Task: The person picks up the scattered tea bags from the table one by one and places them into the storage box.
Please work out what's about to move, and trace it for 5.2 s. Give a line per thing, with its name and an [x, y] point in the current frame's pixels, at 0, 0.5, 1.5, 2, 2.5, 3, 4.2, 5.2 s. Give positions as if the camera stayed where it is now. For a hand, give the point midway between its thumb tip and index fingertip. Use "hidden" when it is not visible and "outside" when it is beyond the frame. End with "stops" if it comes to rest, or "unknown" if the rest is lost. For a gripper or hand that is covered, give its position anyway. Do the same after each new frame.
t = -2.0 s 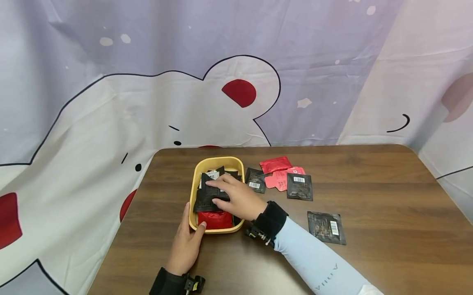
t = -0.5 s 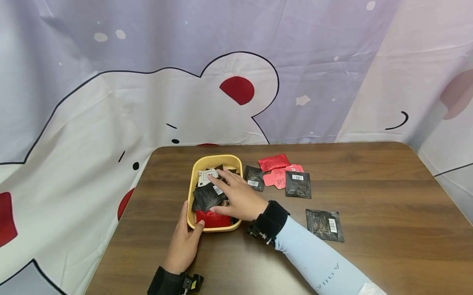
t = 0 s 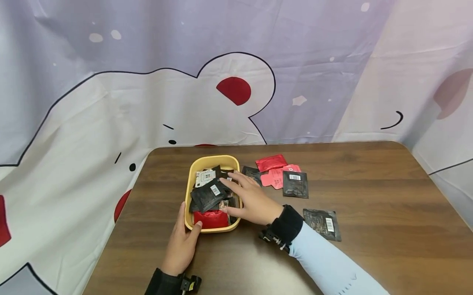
black tea bag packet: [322, 225] [322, 225] [320, 225] [319, 226] [318, 226] [313, 228] [233, 201] [212, 193]
right hand: [223, 195] [259, 206] [312, 229] [314, 229] [314, 229] [310, 229] [229, 200] [211, 192]

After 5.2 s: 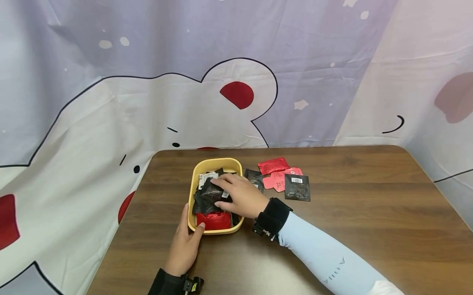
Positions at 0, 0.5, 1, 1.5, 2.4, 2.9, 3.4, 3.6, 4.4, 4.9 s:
black tea bag packet: [297, 188] [297, 188] [297, 188] [297, 188] [295, 186] [294, 187] [294, 187] [294, 186] [282, 176] [250, 173]
right hand: [214, 194] [215, 194] [222, 192] [244, 185] [292, 188] [293, 190] [293, 190] [294, 188] [281, 177] [247, 175]

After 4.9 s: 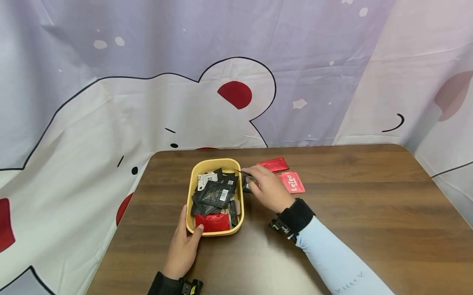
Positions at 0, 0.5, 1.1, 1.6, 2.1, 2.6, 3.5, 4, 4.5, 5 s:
black tea bag packet: [248, 174] [219, 177] [217, 184] [224, 189] stops
pink bottle-shaped sachet: [288, 183] [288, 183] [288, 183] [288, 183] [288, 183] [288, 183] [288, 183] [280, 183] stops
right hand: [246, 176] [219, 180] [213, 183] [210, 186] [213, 188] [225, 187] [269, 186] [280, 186] [283, 188] [284, 185]

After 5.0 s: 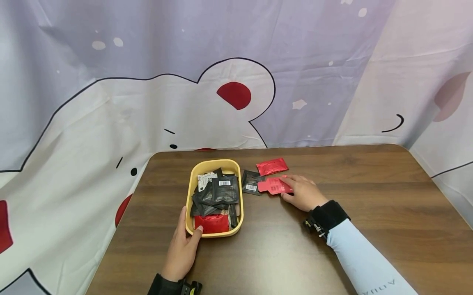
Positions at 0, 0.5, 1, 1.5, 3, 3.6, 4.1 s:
pink bottle-shaped sachet: [278, 186] [280, 179] [277, 174] [262, 173] [208, 173] [215, 178] [215, 178]
right hand: [284, 186] [286, 182] [281, 178] [263, 175] [216, 175] stops

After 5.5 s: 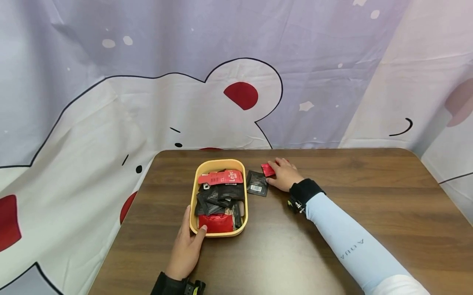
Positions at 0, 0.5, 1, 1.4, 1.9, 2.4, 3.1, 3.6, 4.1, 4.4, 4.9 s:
red foil tea packet: [269, 169] [270, 170] [270, 170] [271, 164] [262, 163] [228, 176] [217, 182] [224, 193] stops
right hand: [269, 170] [270, 171] [271, 169] [273, 164] [261, 163] [230, 176] [218, 184] [213, 187] [216, 188] [224, 185] [245, 176]

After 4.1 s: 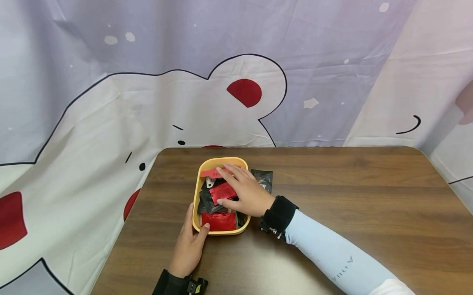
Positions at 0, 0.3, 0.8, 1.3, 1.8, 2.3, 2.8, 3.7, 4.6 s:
small black tea bag packet: [262, 180] [262, 180] [262, 180] [259, 181] [258, 182] [258, 182] [258, 183] [259, 169] hidden
right hand: [219, 186] [227, 183] [249, 174] [257, 179] [257, 185] [258, 185] [259, 184] [257, 171] unknown

